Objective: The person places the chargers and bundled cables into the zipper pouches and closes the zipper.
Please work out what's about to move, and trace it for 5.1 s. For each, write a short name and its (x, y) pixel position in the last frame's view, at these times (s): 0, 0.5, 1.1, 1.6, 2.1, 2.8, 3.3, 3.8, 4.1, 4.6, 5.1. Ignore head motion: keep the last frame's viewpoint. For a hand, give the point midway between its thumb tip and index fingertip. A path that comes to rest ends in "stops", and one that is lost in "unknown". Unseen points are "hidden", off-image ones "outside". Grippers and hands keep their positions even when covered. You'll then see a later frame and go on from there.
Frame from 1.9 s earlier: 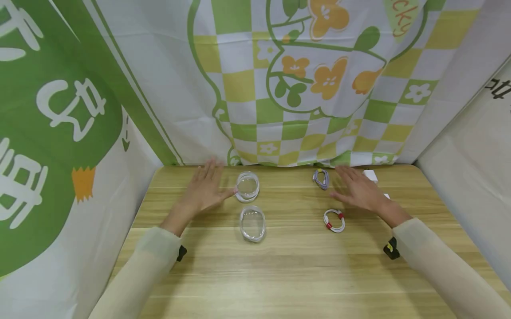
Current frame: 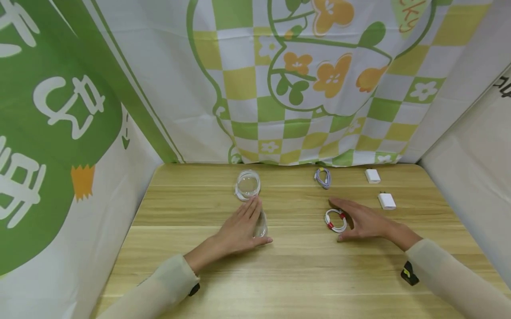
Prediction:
white coiled cable with red ties: (335, 221) (335, 221) (335, 220) (336, 220) (335, 218) (335, 217) (335, 216) (330, 213) (326, 212) stops
right hand: (325, 217) (324, 218) (323, 218) (323, 219) (323, 216) (322, 217) (322, 216) (318, 213) (314, 212) stops

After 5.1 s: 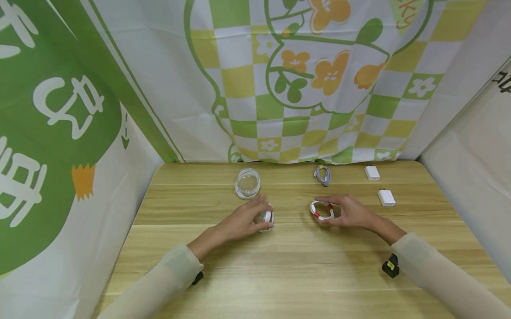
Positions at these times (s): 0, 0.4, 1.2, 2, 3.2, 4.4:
white coiled cable with red ties: (322, 210) (320, 210) (313, 210) (300, 208) (285, 210) (275, 212)
left hand: (265, 217) (264, 219) (261, 216) (255, 213) stops
right hand: (310, 209) (308, 210) (302, 210) (290, 208) (274, 210) (264, 212)

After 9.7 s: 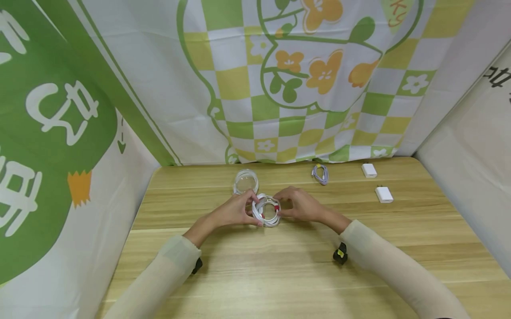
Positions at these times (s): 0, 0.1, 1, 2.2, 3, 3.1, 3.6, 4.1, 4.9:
right hand: (268, 204) (271, 203) (292, 196) (324, 190) (348, 188) (351, 189) (360, 189) (364, 191) (367, 193)

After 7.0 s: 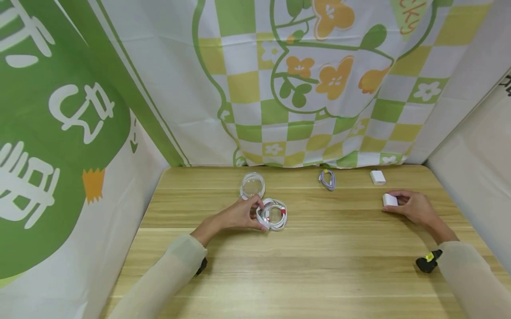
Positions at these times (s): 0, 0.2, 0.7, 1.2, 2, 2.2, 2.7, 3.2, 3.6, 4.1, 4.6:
white charger block: (390, 200) (387, 199) (378, 197) (370, 198) (360, 197) (357, 196) (349, 197) (341, 197) (335, 199) (328, 200) (319, 202)
right hand: (374, 200) (372, 199) (362, 198) (354, 198) (345, 197) (341, 197) (334, 197) (326, 198) (321, 200) (315, 201) (307, 203)

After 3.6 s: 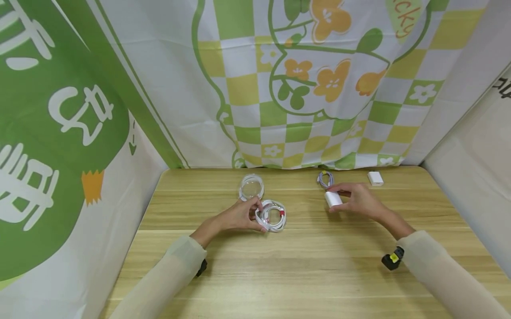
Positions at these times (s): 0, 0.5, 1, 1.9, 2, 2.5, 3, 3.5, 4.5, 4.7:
white charger block: (333, 199) (326, 201) (318, 203) (306, 207) (305, 207) (297, 209) (289, 211) (283, 212) (275, 213) (275, 213)
right hand: (320, 201) (313, 202) (306, 204) (293, 208) (292, 208) (285, 210) (277, 212) (270, 212) stops

